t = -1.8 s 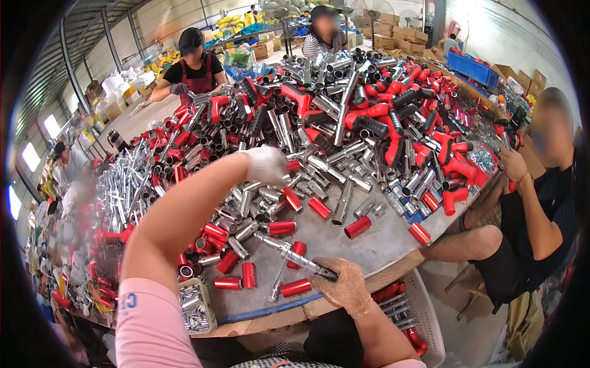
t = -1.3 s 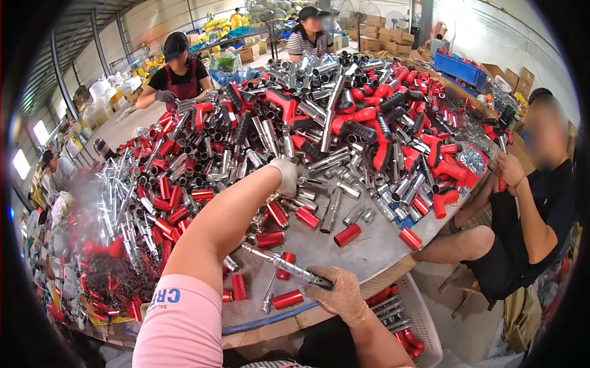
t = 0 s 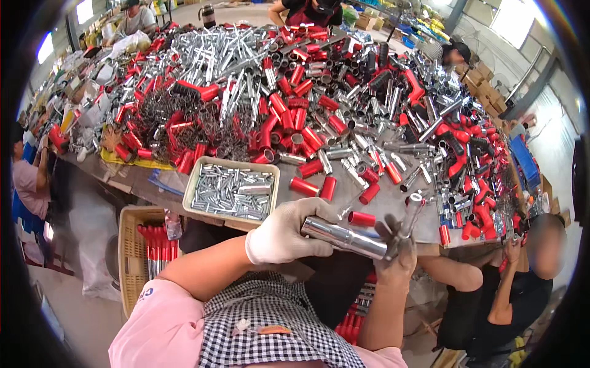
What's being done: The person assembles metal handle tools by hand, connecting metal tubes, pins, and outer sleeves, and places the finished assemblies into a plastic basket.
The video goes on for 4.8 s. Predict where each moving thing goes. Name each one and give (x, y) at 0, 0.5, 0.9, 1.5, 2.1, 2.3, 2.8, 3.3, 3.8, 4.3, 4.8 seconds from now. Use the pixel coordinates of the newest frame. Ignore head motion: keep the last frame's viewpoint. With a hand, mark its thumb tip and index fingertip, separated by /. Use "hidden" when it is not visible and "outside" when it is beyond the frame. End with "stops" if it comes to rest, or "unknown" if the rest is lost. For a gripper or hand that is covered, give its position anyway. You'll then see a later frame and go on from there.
steel piston rod assembly with dark end: (408, 225) (313, 314) (292, 322) (288, 323) (286, 321) (285, 321) (285, 318) (279, 321) (285, 312) (287, 291) (263, 276)
chrome outer tube: (345, 238) (305, 260) (299, 265) (298, 265) (300, 266) (299, 265) (300, 265) (291, 270) (295, 261) (298, 247) (233, 213)
left hand: (329, 255)/(335, 225) (305, 268)/(316, 218) (296, 272)/(303, 211) (295, 275)/(302, 216) (293, 270)/(303, 218) (291, 272)/(302, 215) (295, 279)/(303, 214) (280, 235)/(296, 232) (298, 264)/(298, 219) (303, 262)/(311, 249) (236, 227)/(250, 226)
right hand: (403, 235)/(397, 220) (311, 335)/(311, 306) (289, 337)/(295, 313) (284, 335)/(289, 311) (287, 337)/(292, 313) (288, 335)/(289, 312) (289, 335)/(291, 312) (282, 338)/(286, 312) (283, 332)/(289, 303) (283, 314)/(288, 285) (275, 300)/(273, 275)

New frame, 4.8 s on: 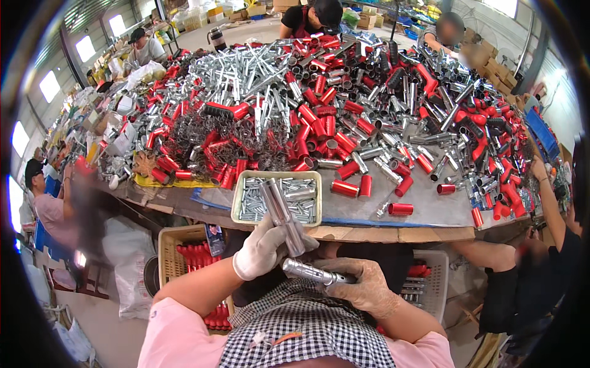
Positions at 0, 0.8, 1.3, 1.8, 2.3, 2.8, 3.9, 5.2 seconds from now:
steel piston rod assembly with dark end: (315, 273) (312, 269) (314, 257) (339, 238) (328, 236) (335, 255) (330, 267) (362, 278)
chrome outer tube: (282, 217) (289, 263) (304, 256) (328, 230) (311, 227) (315, 247) (322, 265) (354, 275)
left hand: (286, 230)/(299, 228) (270, 253)/(276, 248) (294, 242)/(296, 247) (300, 189)/(293, 187) (291, 188)/(290, 192) (274, 191)/(272, 188) (310, 262)/(314, 259) (345, 284)/(352, 264)
right hand: (328, 295)/(323, 271) (329, 286)/(331, 268) (311, 274)/(310, 256) (341, 249)/(342, 248) (328, 253)/(329, 240) (324, 267)/(327, 253) (316, 282)/(323, 260) (364, 292)/(364, 266)

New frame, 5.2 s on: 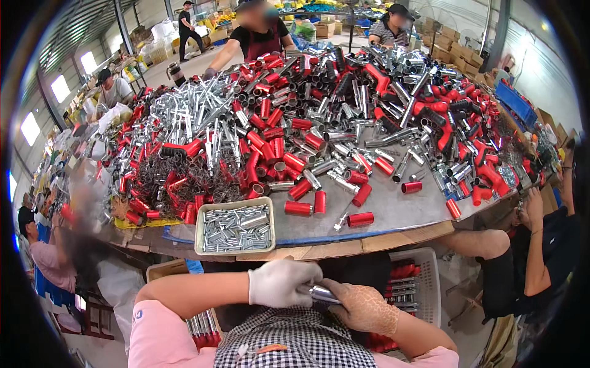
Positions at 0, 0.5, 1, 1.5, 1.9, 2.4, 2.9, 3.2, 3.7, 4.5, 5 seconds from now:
steel piston rod assembly with dark end: (326, 295) (362, 283) hidden hidden hidden hidden hidden hidden hidden hidden hidden
chrome outer tube: (318, 293) (353, 266) (288, 271) (241, 283) (249, 305) (236, 300) (201, 303) (192, 297) (138, 249) (138, 247) (145, 243)
red metal sleeve: (320, 202) (323, 187) (261, 260) (231, 249) (251, 270) (235, 259) (192, 274) (175, 272) (121, 224) (122, 223) (131, 213)
bunch of dark coil springs: hidden hidden hidden hidden hidden hidden hidden hidden hidden (132, 190) (216, 101)
left hand: (309, 303)/(313, 282) (318, 197)/(321, 178) (259, 272)/(268, 253) (223, 264)/(229, 236) (241, 289)/(259, 279) (232, 274)/(244, 271) (202, 280)/(205, 273) (188, 275)/(187, 280) (130, 226)/(131, 227) (133, 226)/(132, 225) (142, 223)/(142, 225)
right hand: (332, 308)/(327, 283) (356, 297)/(365, 269) (314, 289)/(307, 270) (239, 296)/(239, 285) (246, 320)/(245, 303) (255, 287)/(257, 281) (180, 277)/(187, 270) (161, 245)/(161, 239) (150, 216)/(147, 211) (127, 202)/(123, 192) (202, 121)/(209, 112)

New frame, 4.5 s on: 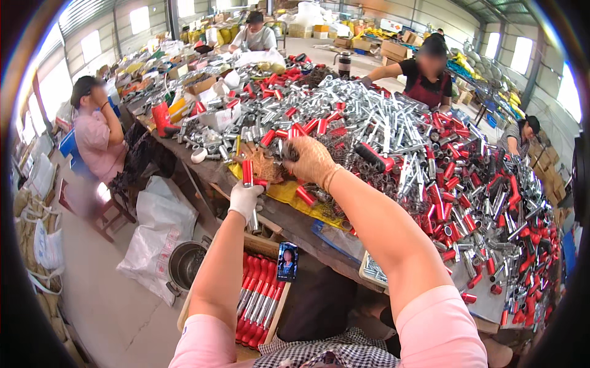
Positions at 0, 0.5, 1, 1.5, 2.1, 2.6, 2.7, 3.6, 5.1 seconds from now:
chrome outer tube: (252, 210) (270, 214) (354, 323) hidden hidden hidden hidden hidden hidden
red metal sleeve: (247, 173) (273, 174) (382, 295) (396, 324) (400, 308) (422, 317) (427, 315) (429, 295) (428, 314)
red and black pistol grip: hidden hidden hidden hidden hidden (530, 242) (530, 242) (497, 225) (455, 333)
bunch of dark coil springs: (290, 153) (446, 149) (460, 244) (446, 256) (452, 253) (452, 253) (452, 253) (452, 253) hidden
left hand: (262, 187)/(258, 183) (282, 194)/(278, 195) (379, 321)/(375, 315) (395, 345)/(389, 341) (397, 328)/(394, 317) (419, 328)/(420, 317) (426, 327)/(426, 315) (433, 310)/(424, 303) (413, 310)/(414, 301)
right hand: (286, 165)/(286, 151) (435, 160)/(437, 154) (466, 248)/(463, 244) (446, 269)/(450, 262) (470, 271)/(466, 265) (454, 316)/(454, 310) (457, 315)/(457, 310) (494, 236)/(499, 218) (437, 338)/(434, 330)

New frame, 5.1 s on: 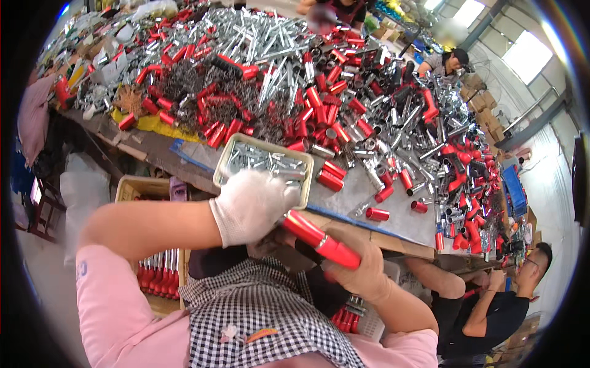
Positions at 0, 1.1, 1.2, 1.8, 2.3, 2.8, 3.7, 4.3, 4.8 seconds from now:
chrome outer tube: hidden hidden hidden (220, 161) (224, 256) hidden hidden hidden hidden
red metal sleeve: (302, 228) (280, 237) (284, 231) (266, 206) hidden hidden hidden hidden hidden
red and black pistol grip: (336, 254) (319, 282) (319, 279) (299, 251) (336, 304) hidden hidden hidden hidden
small steel nozzle insert: (357, 212) (357, 212) (357, 212) (357, 212) (357, 212) (358, 210) (323, 215) (288, 220) (285, 215)
left hand: (279, 224)/(277, 212) (257, 231)/(252, 225) (260, 213)/(255, 208) (223, 133)/(217, 163) (276, 301)/(263, 290) (278, 264)/(263, 251) (281, 259)/(291, 252) (290, 230)/(289, 227) (288, 226)/(285, 223)
right hand: (326, 262)/(321, 251) (316, 264)/(298, 252) (324, 258)/(298, 251) (285, 245)/(311, 215) (294, 275)/(255, 270) (362, 210)/(362, 196) (281, 267)/(267, 227) (400, 153)/(398, 151) (380, 131)/(380, 130)

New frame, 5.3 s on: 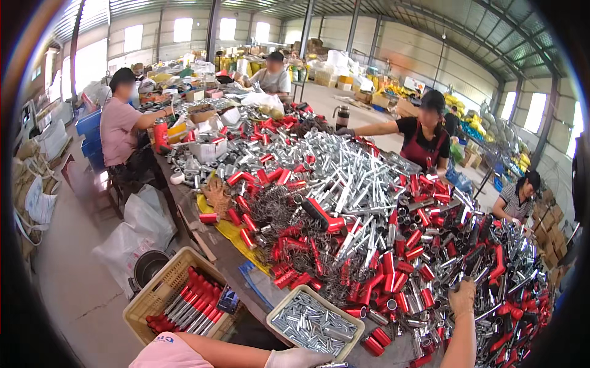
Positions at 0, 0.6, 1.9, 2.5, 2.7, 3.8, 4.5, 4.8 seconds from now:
chrome muzzle tube: (457, 282) hidden hidden hidden hidden hidden outside outside
left hand: outside/(337, 365) outside outside outside outside outside outside outside
right hand: (452, 291)/(458, 287) outside outside outside outside/(291, 363) outside outside outside

